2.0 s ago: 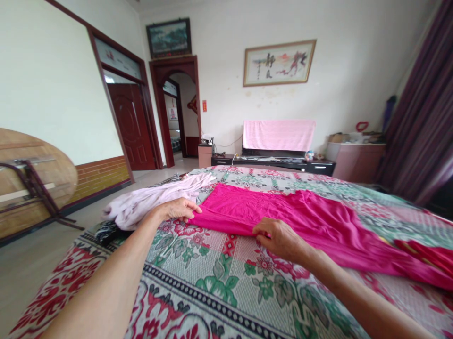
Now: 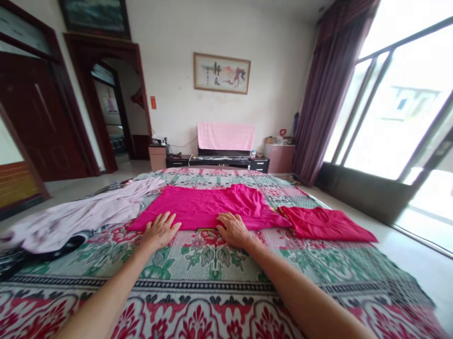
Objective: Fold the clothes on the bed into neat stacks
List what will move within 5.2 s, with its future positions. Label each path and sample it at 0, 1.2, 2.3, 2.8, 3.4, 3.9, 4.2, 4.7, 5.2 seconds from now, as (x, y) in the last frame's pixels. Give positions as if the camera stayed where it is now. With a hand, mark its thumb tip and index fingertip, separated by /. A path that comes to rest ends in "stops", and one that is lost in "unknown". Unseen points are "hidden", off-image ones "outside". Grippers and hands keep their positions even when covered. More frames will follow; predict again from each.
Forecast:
right hand: (217, 225)/(214, 221) (256, 220)/(255, 212) (250, 211)/(245, 208) (250, 206)/(247, 204) (245, 208)/(242, 207) (256, 207)/(255, 201) (262, 207)/(261, 205) (240, 209)/(241, 207) (257, 230)/(247, 222)

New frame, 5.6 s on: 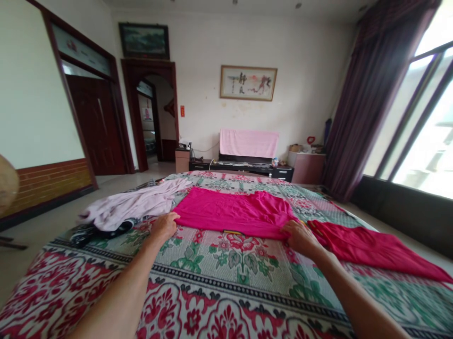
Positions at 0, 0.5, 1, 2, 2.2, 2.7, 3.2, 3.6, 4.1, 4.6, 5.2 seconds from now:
magenta T-shirt: (232, 211) (232, 210) (231, 214) (231, 221) stops
left hand: (171, 223)/(180, 217) (168, 214)/(174, 210) (159, 216)/(165, 214) (184, 222)/(187, 221) (183, 222)/(187, 221) (183, 222)/(187, 221) (183, 222)/(187, 222) (183, 222)/(187, 222) (183, 222)/(187, 221) (183, 222)/(187, 221) (187, 218)/(189, 219)
right hand: (293, 239)/(280, 234) (287, 235)/(283, 237) (287, 240)/(285, 246) (311, 233)/(308, 237) (304, 231)/(304, 236) (297, 235)/(303, 240) unknown

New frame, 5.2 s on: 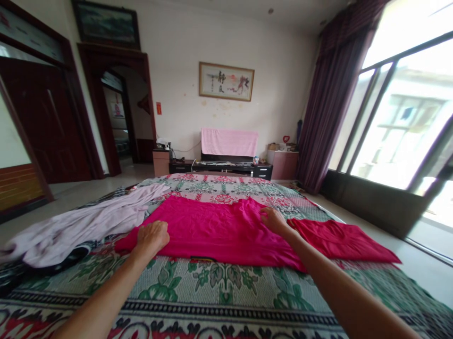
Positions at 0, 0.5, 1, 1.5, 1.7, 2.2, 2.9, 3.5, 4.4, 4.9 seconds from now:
left hand: (163, 231)/(165, 232) (173, 226)/(173, 222) (174, 226)/(174, 222) (174, 226)/(174, 223) (174, 225)/(174, 222) (177, 219)/(180, 214) (181, 211)/(183, 213) (180, 206)/(180, 201) (155, 212)/(167, 198) (148, 217)/(152, 218)
right hand: (263, 217)/(258, 214) (253, 205)/(254, 201) (249, 200)/(249, 200) (236, 204)/(233, 205) (236, 206)/(232, 206) (230, 224)/(228, 226) (232, 224)/(230, 227) (232, 224)/(229, 226) (235, 221)/(231, 221) (244, 223)/(237, 223)

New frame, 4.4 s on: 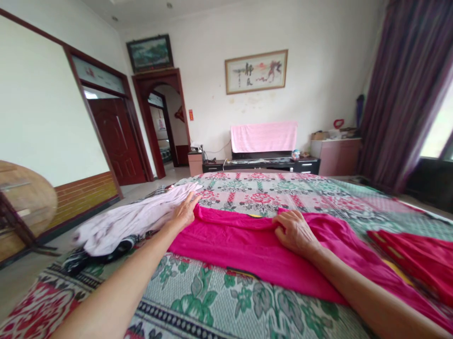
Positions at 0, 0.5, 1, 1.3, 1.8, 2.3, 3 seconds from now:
left hand: (189, 212)/(199, 197) (182, 216)/(185, 217) (188, 199)/(191, 197) (187, 214)/(192, 212) (186, 219)/(192, 219) (218, 225)/(221, 224) (220, 226)/(223, 226)
right hand: (281, 227)/(275, 227) (293, 231)/(282, 230) (296, 207)/(289, 204) (294, 218)/(285, 212) (301, 225)/(295, 224) (313, 216)/(303, 210) (285, 214)/(286, 219)

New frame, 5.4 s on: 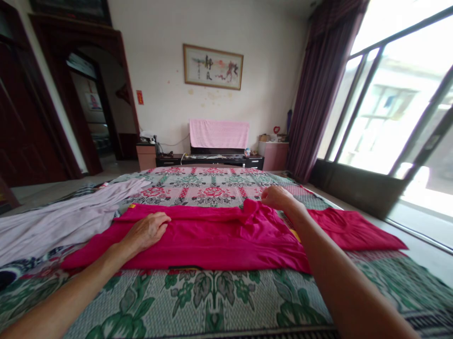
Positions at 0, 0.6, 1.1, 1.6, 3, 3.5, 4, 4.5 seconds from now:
left hand: (166, 223)/(171, 223) (239, 213)/(240, 213) (229, 216)/(236, 215) (235, 216)/(235, 203) (216, 219)/(220, 213) (212, 213)/(216, 213) (211, 216)/(214, 212) (206, 211)/(210, 212)
right hand: (264, 201)/(262, 203) (269, 202)/(262, 199) (254, 209)/(248, 201) (261, 186)/(256, 184) (272, 213)/(273, 214) (276, 208)/(273, 206) (229, 215)/(225, 207) (239, 213)/(233, 216)

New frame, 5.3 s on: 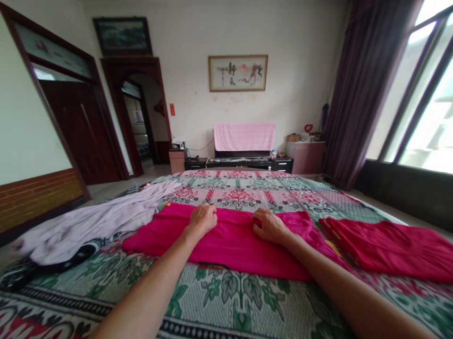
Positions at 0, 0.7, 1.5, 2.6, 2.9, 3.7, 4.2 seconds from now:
left hand: (213, 215)/(215, 214) (187, 218)/(190, 217) (152, 232)/(159, 231) (170, 230)/(166, 223) (178, 224)/(176, 214) (179, 228)/(183, 222) (179, 228)/(183, 222)
right hand: (257, 225)/(252, 225) (260, 226)/(255, 227) (233, 240)/(230, 241) (231, 247)/(225, 249) (236, 232)/(232, 226) (238, 233)/(238, 228) (239, 232)/(237, 228)

